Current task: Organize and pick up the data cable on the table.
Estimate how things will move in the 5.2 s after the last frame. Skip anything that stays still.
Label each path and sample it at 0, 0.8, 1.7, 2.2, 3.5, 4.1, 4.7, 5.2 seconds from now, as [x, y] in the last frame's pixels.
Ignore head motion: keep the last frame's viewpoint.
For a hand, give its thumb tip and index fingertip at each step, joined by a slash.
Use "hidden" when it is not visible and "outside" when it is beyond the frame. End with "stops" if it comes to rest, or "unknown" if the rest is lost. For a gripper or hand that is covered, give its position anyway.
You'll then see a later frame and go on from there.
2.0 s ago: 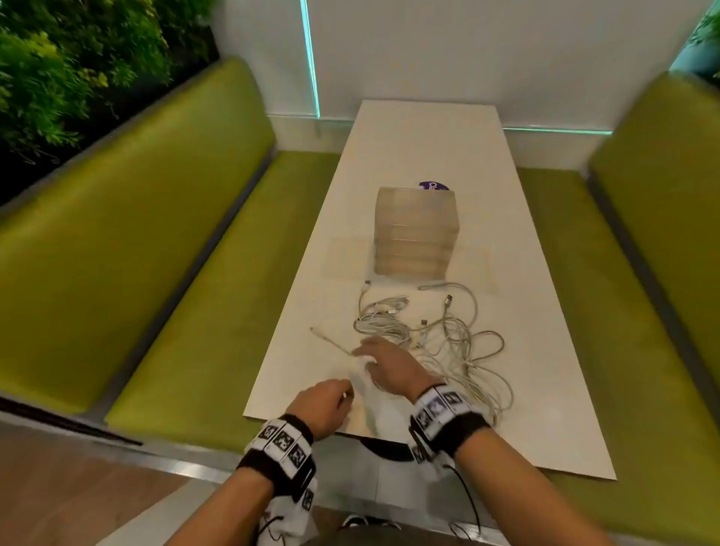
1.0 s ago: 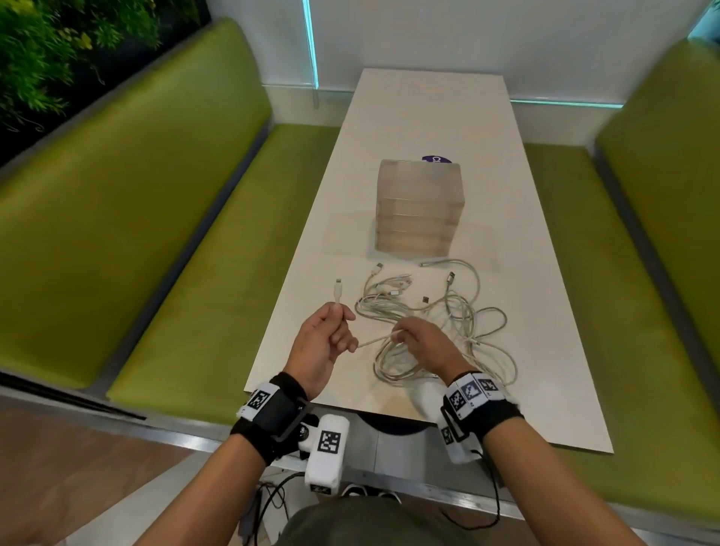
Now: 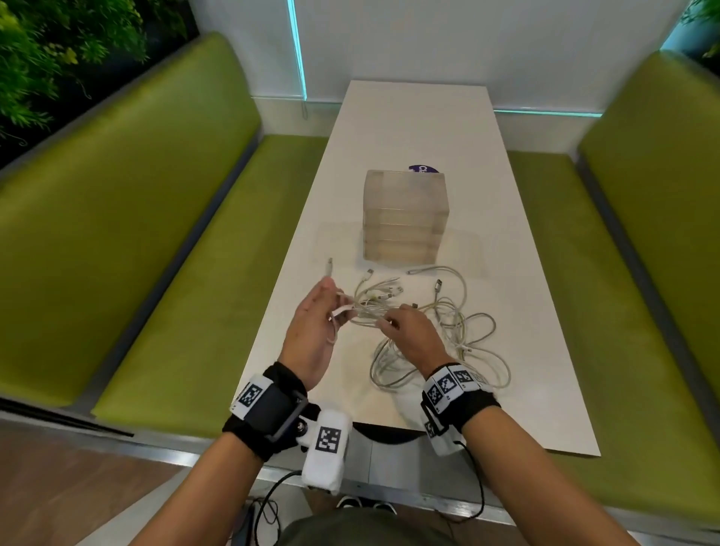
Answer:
bunch of white data cables: [425, 326] [415, 326] [413, 326] [396, 339] [405, 347] [406, 337] [398, 332] [409, 316]
left hand: [331, 278]/[343, 293] [381, 344]/[363, 327] [406, 332]/[393, 322] [343, 273]/[348, 287] [373, 299]/[354, 307] [360, 370]/[337, 376] [355, 382]/[337, 389] [359, 401]/[340, 404]
right hand: [378, 321]/[386, 335] [371, 336]/[381, 346] [393, 329]/[393, 335] [418, 331]/[424, 332] [438, 337]/[436, 334] [416, 422]/[406, 378] [398, 398]/[381, 353] [400, 341]/[408, 339]

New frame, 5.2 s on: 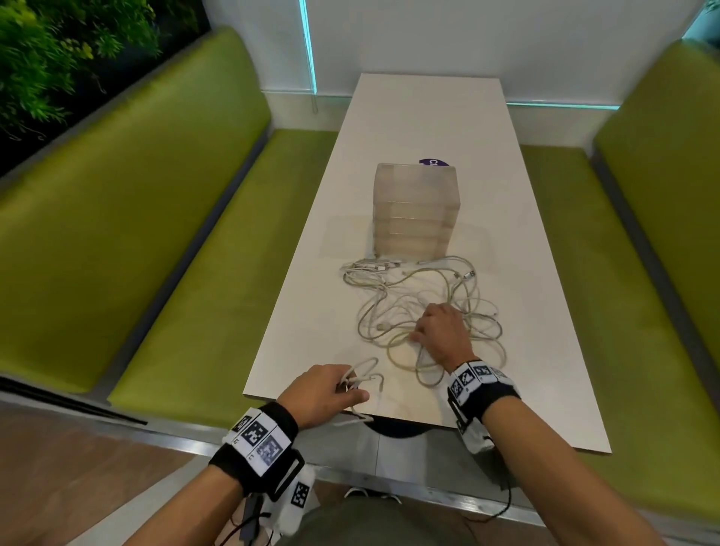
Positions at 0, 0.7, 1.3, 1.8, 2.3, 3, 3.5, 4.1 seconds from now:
left hand: [368, 392]/[350, 395] [382, 424]/[373, 403] [357, 362]/[372, 369] [333, 326]/[344, 331] [352, 336]/[358, 337] [355, 329]/[362, 323] [386, 297]/[400, 300] [362, 274]/[378, 284]
right hand: [409, 335]/[417, 333] [387, 413]/[386, 410] [387, 409]/[383, 396] [394, 449]/[400, 440] [412, 321]/[405, 319] [407, 309]/[404, 310] [388, 321]/[391, 315] [413, 280]/[405, 295]

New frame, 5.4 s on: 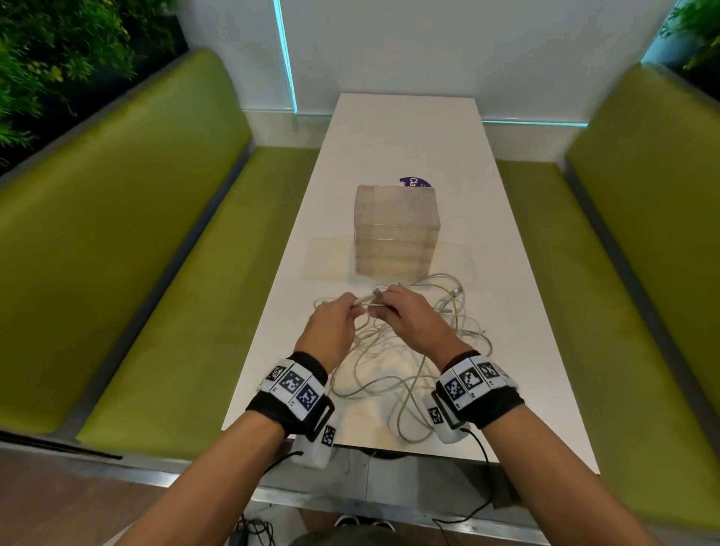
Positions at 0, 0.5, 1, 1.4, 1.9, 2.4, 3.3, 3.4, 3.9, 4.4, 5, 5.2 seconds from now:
left hand: [350, 310]/[359, 315] [337, 327]/[353, 335] [347, 340]/[360, 353] [360, 355]/[366, 374] [318, 334]/[330, 350] [288, 315]/[304, 329] [300, 334]/[313, 340] [308, 334]/[322, 339] [315, 333]/[334, 335] [316, 333]/[329, 339] [330, 319]/[332, 334] [357, 319]/[354, 339]
right hand: [373, 309]/[368, 310] [375, 334]/[364, 307] [361, 420]/[350, 401] [359, 428]/[350, 406] [367, 453]/[370, 482] [393, 491]/[377, 472] [339, 347]/[330, 341] [357, 341]/[350, 339] [346, 380]/[339, 379] [342, 372]/[346, 384] [368, 324]/[367, 345] [356, 345]/[351, 361]

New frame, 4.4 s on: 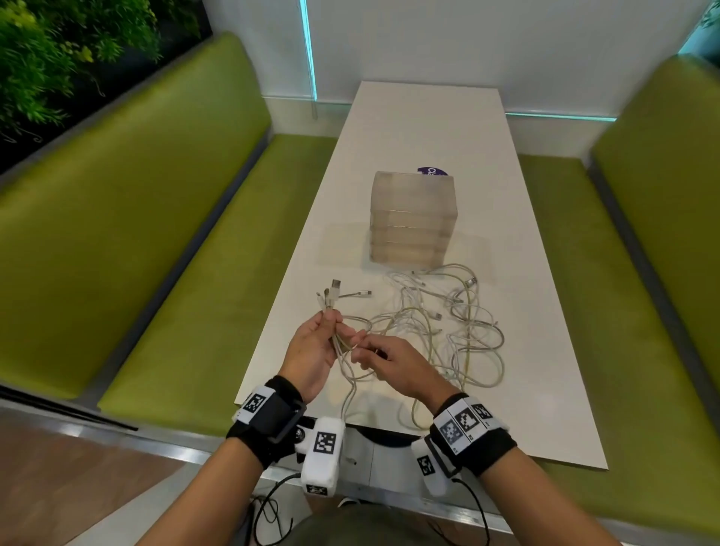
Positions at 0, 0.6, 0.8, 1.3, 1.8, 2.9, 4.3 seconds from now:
bunch of white data cables: [422, 332] [418, 329] [416, 325] [408, 320] [417, 315] [403, 321] [390, 318]
left hand: [330, 312]/[343, 318] [345, 299]/[346, 314] [371, 300]/[367, 320] [314, 277]/[306, 294] [389, 311]/[376, 323] [362, 285]/[351, 300] [374, 302]/[366, 308]
right hand: [354, 351]/[357, 363] [381, 306]/[380, 327] [368, 326]/[363, 341] [409, 316]/[407, 324] [387, 310]/[380, 317] [405, 313]/[408, 321] [401, 314]/[391, 312]

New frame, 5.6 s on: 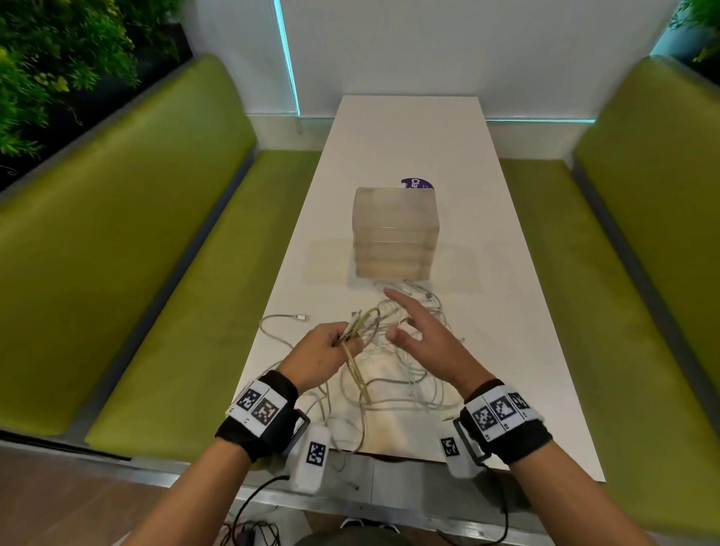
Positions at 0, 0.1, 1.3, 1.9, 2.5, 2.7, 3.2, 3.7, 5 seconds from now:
bunch of white data cables: [380, 349] [384, 349] [379, 363] [381, 364] [382, 354] [383, 358] [380, 353] [383, 355] [383, 358]
left hand: [363, 338]/[351, 353] [374, 354]/[366, 367] [310, 348]/[324, 345] [310, 343]/[319, 345] [253, 360]/[262, 365] [254, 359]/[262, 367] [256, 356]/[263, 365] [275, 351]/[286, 360] [320, 377]/[336, 368]
right hand: [385, 328]/[384, 290] [372, 344]/[366, 303] [367, 466]/[361, 441] [375, 458]/[371, 456] [308, 401]/[308, 397] [339, 379]/[336, 379] [294, 377]/[309, 377] [328, 354]/[322, 336] [323, 365]/[325, 374]

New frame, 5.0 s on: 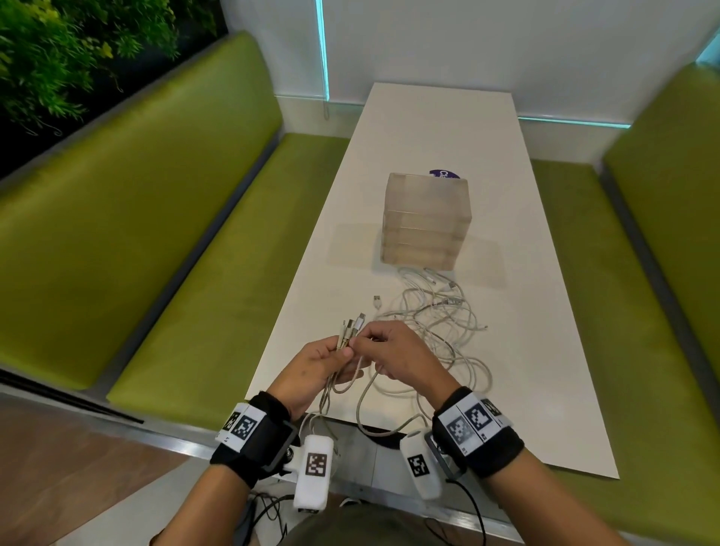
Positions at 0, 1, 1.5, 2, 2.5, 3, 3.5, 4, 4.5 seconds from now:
bunch of white data cables: [414, 338] [412, 328] [417, 329] [413, 328] [409, 328] [401, 326] [401, 325] [390, 309] [394, 306]
left hand: [351, 351]/[366, 344] [274, 305]/[268, 299] [372, 315]/[377, 324] [311, 288]/[315, 299] [373, 323]/[375, 330] [324, 305]/[320, 311] [351, 316]/[345, 327] [348, 302]/[346, 311] [364, 310]/[366, 320]
right hand: [355, 339]/[357, 348] [392, 382]/[397, 393] [373, 340]/[370, 357] [378, 346]/[381, 365] [376, 319]/[372, 333] [388, 322]/[389, 332] [387, 320]/[383, 328] [397, 319]/[396, 326] [388, 324]/[382, 323]

